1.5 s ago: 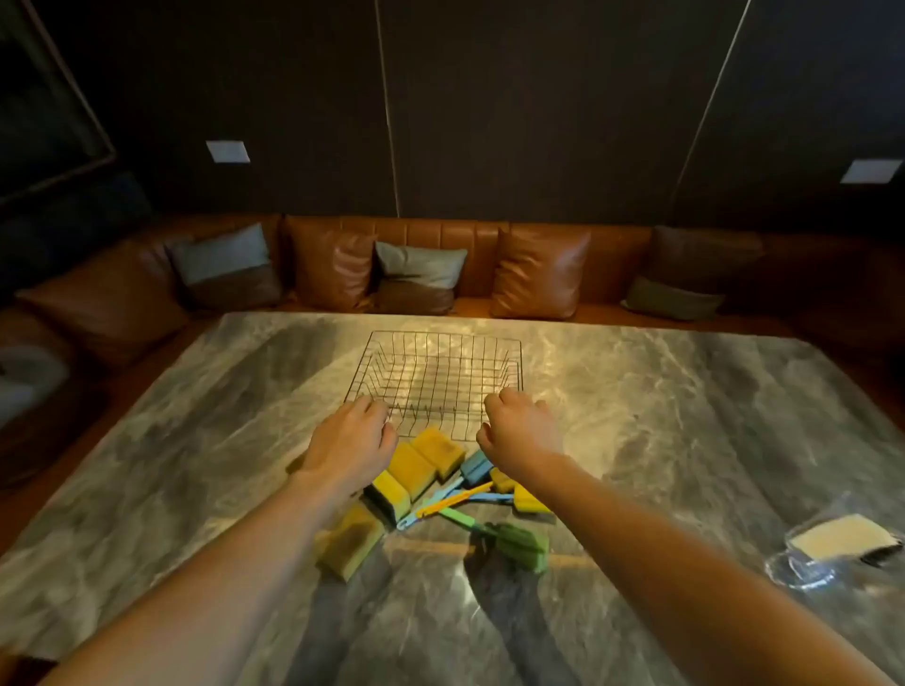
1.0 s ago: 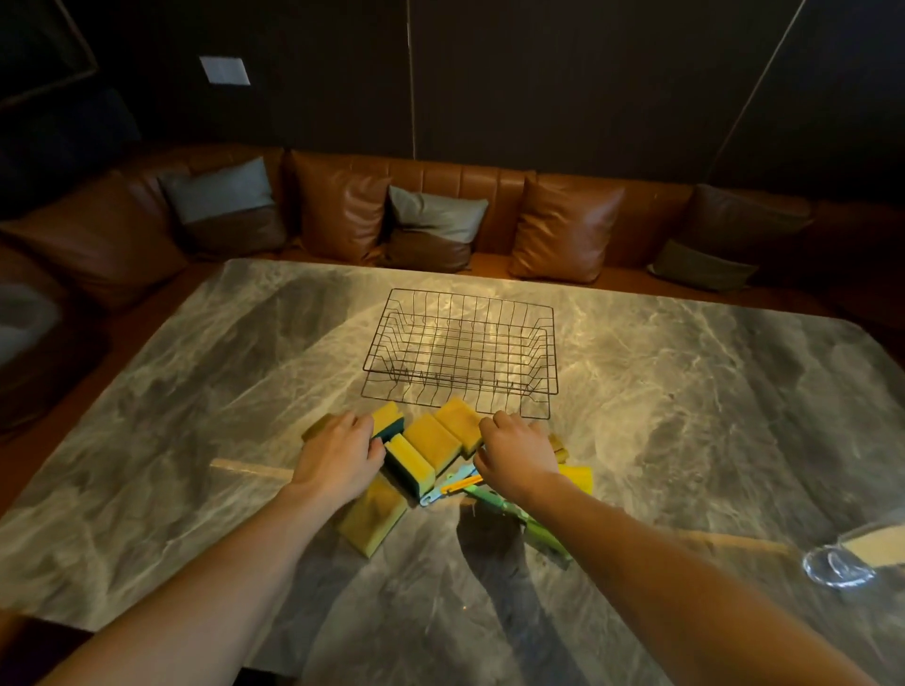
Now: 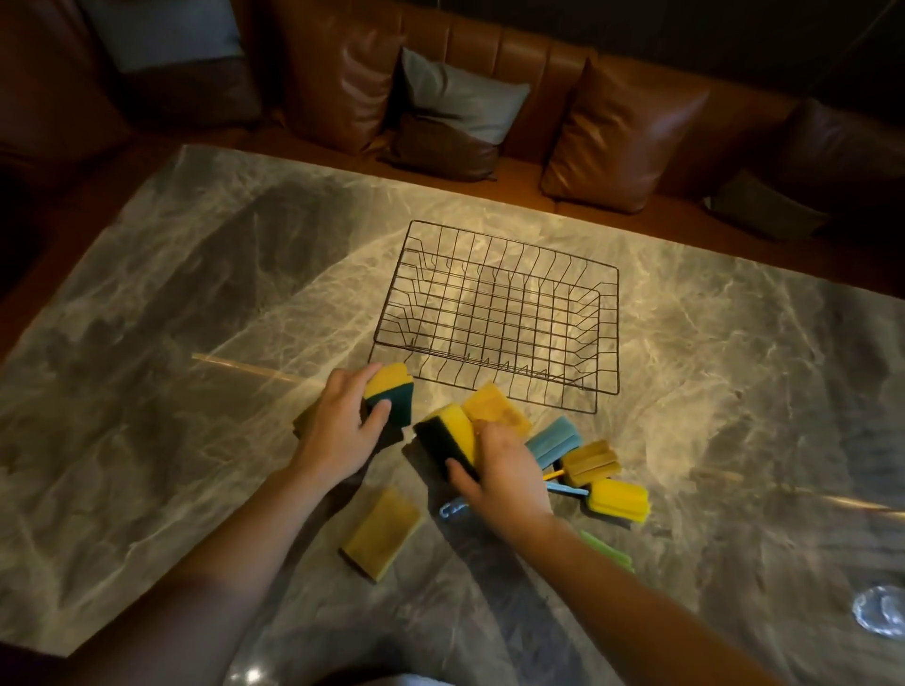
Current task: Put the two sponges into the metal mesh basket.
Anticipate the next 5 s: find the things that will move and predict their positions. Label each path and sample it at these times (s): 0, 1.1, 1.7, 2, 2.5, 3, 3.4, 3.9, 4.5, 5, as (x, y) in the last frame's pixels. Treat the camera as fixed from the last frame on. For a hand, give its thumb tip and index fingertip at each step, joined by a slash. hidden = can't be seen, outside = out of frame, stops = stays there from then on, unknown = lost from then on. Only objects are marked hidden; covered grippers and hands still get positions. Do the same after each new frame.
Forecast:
yellow and green sponge: (389, 393) (446, 419) (469, 282) (466, 286) (444, 282) stops
yellow and green sponge: (447, 438) (508, 417) (529, 299) (518, 298) (497, 297) (480, 289) stops
yellow and green sponge: (305, 421) (305, 421) hidden hidden hidden hidden hidden (342, 426) (354, 443) (382, 439)
yellow and green sponge: (461, 441) (461, 441) (461, 441) (461, 441) (461, 441) (461, 441) (461, 441) (448, 443) (450, 439) (446, 423)
left hand: (385, 400)/(378, 361) (434, 425)/(422, 427) (457, 283)/(447, 288) (453, 286)/(444, 289) (438, 322)/(409, 281) (450, 332)/(407, 283) (440, 320)/(399, 278) (348, 424)/(311, 402) (364, 416)/(341, 409) (412, 438)/(385, 420)
right hand: (449, 463)/(467, 439) (527, 423)/(532, 408) (543, 302)/(550, 300) (530, 300)/(536, 300) (510, 299)/(515, 300) (493, 290)/(496, 292) (510, 289)/(515, 288) (460, 437)/(471, 429) (449, 455)/(470, 442) (429, 472)/(430, 447)

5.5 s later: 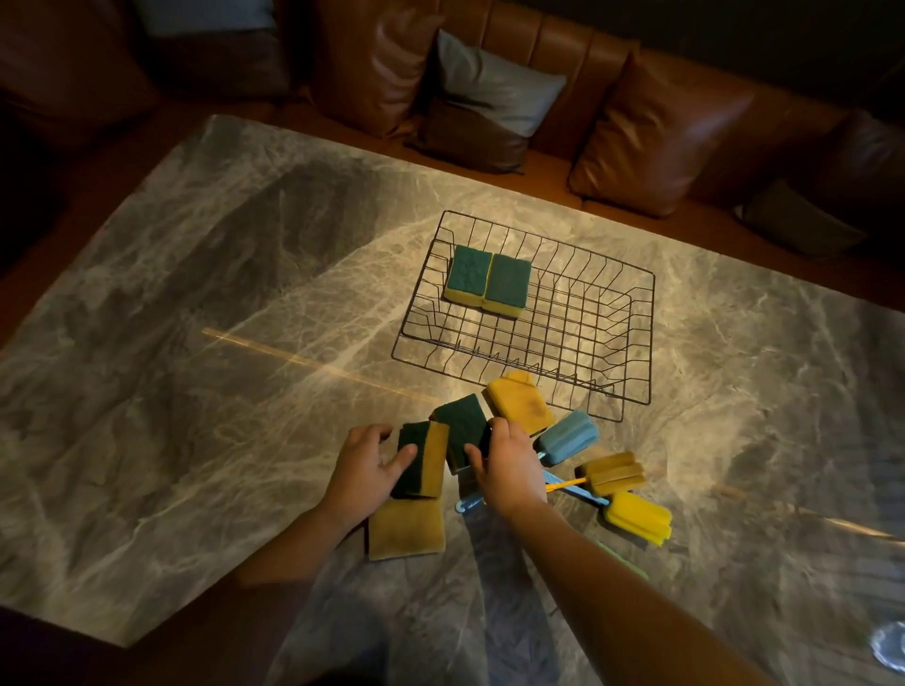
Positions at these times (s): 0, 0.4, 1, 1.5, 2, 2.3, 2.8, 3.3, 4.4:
yellow and green sponge: (420, 460) (430, 464) (465, 335) (562, 293) (548, 293) stops
yellow and green sponge: (461, 430) (469, 429) (577, 343) (617, 301) (586, 308) (583, 305) (588, 298) (585, 305) (585, 305)
yellow and green sponge: (406, 528) (406, 528) (406, 528) hidden hidden hidden hidden (413, 529) (401, 437)
yellow and green sponge: (519, 402) (519, 402) (519, 402) (519, 402) (519, 402) (519, 402) (519, 402) (521, 393) (479, 437)
left hand: (409, 445)/(391, 429) (425, 460)/(410, 453) (450, 332)/(446, 322) (556, 284)/(543, 279) (541, 294)/(541, 274) (541, 305)/(538, 271) (540, 297)/(531, 263) (426, 514)/(409, 476) (414, 459)/(407, 428)
right hand: (468, 441)/(486, 426) (473, 441)/(488, 433) (588, 357)/(599, 352) (634, 311)/(642, 312) (601, 317)/(606, 314) (583, 322)/(608, 297) (581, 320)/(615, 297) (520, 411)/(543, 397) (487, 465)/(482, 438)

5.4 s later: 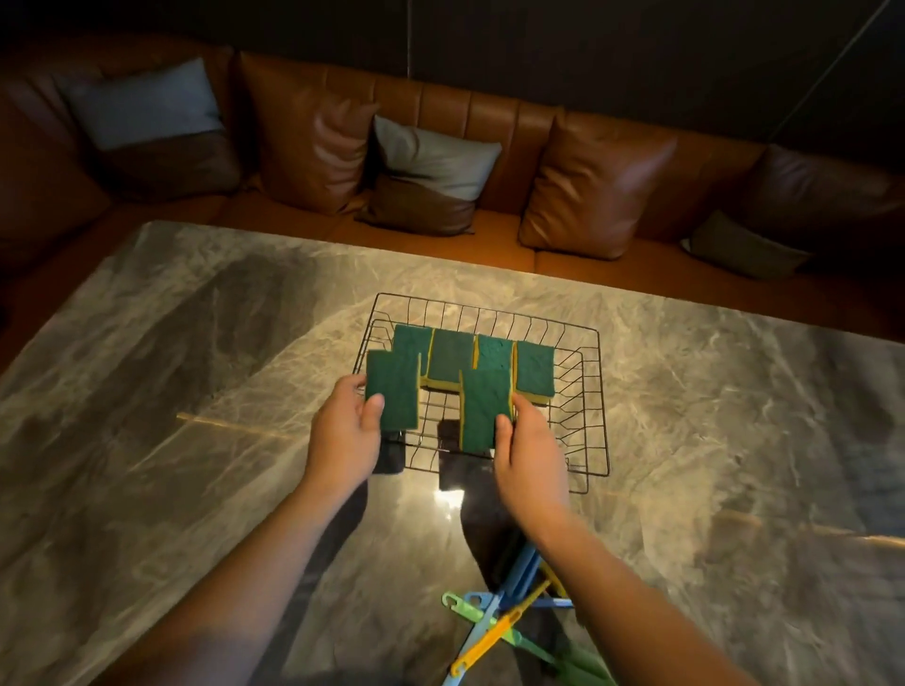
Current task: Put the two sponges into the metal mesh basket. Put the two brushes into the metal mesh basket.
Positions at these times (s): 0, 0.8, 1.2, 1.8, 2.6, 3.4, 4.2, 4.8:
yellow and green sponge: (393, 390) (411, 333) stops
yellow and green sponge: (485, 409) (455, 340) stops
blue sponge brush: (503, 594) (503, 594) (503, 594) (503, 594) (525, 560) (487, 557) (527, 410) (499, 427)
orange-handled sponge brush: (519, 610) (519, 610) (519, 610) (519, 610) (561, 580) (548, 579) (575, 407) (530, 410)
left hand: (374, 396)/(369, 380) (395, 334)/(385, 315) (400, 338)/(387, 315) (410, 431)/(399, 405) (531, 575)/(511, 549) (499, 541)/(494, 522) (534, 416)/(538, 392) (507, 433)/(515, 410)
right hand: (503, 417)/(500, 402) (469, 339)/(475, 341) (459, 339)/(467, 345) (521, 449)/(519, 444) (591, 615)/(578, 549) (587, 574)/(582, 547) (587, 413)/(595, 405) (554, 411)/(555, 400)

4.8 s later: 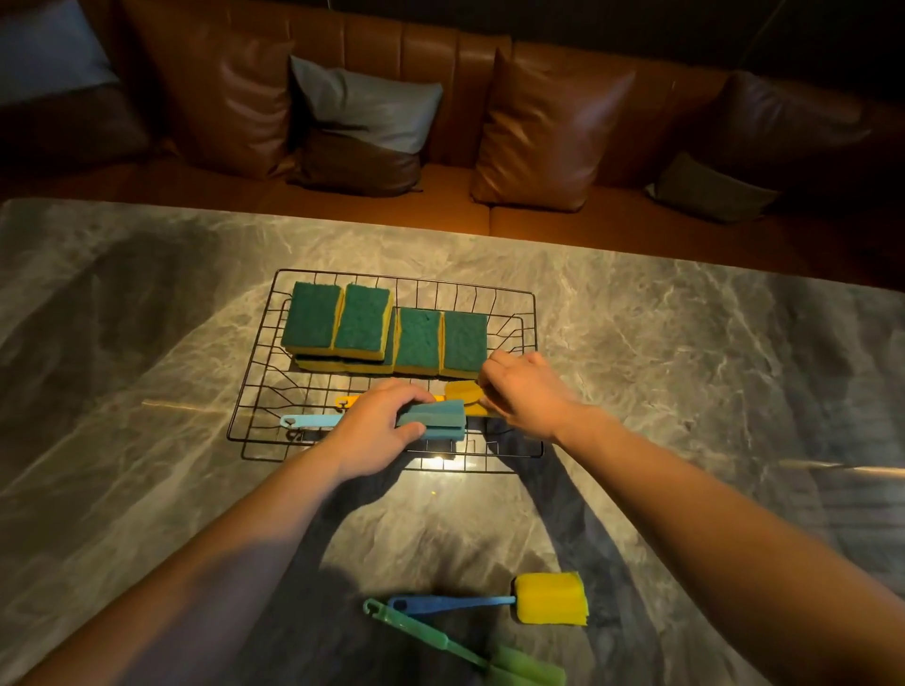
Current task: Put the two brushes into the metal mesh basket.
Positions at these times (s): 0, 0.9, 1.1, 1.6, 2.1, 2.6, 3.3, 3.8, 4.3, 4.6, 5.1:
blue sponge brush: (413, 421) (465, 426) (468, 428) (461, 430) (357, 428) stops
orange-handled sponge brush: (454, 396) (461, 388) (456, 392) (458, 394) (375, 399) stops
yellow sponge brush with blue handle: (503, 600) (503, 600) (503, 600) (503, 600) (503, 600) (515, 598) (524, 545) (460, 389) (456, 382) (465, 386) (472, 392)
green sponge brush: (481, 661) (481, 661) (481, 661) (481, 661) (481, 661) (501, 658) (443, 561) (451, 440) (461, 423) (473, 428) (474, 428)
left hand: (425, 426)/(434, 399) (473, 427)/(466, 404) (472, 432)/(447, 385) (457, 410)/(455, 372) (468, 577)/(464, 534) outside/(535, 645) (460, 587)/(475, 551) (462, 450)/(471, 420) (471, 427)/(479, 405) (479, 430)/(483, 405) (475, 434)/(469, 381)
right hand: (481, 396)/(482, 382) (478, 401)/(484, 381) (475, 408)/(482, 385) (479, 420)/(487, 389) (519, 547)/(527, 521) (547, 630)/(551, 576) (540, 568)/(538, 537) (498, 403)/(505, 381) (485, 399)/(491, 374) (485, 405)/(490, 382) (498, 434)/(492, 383)

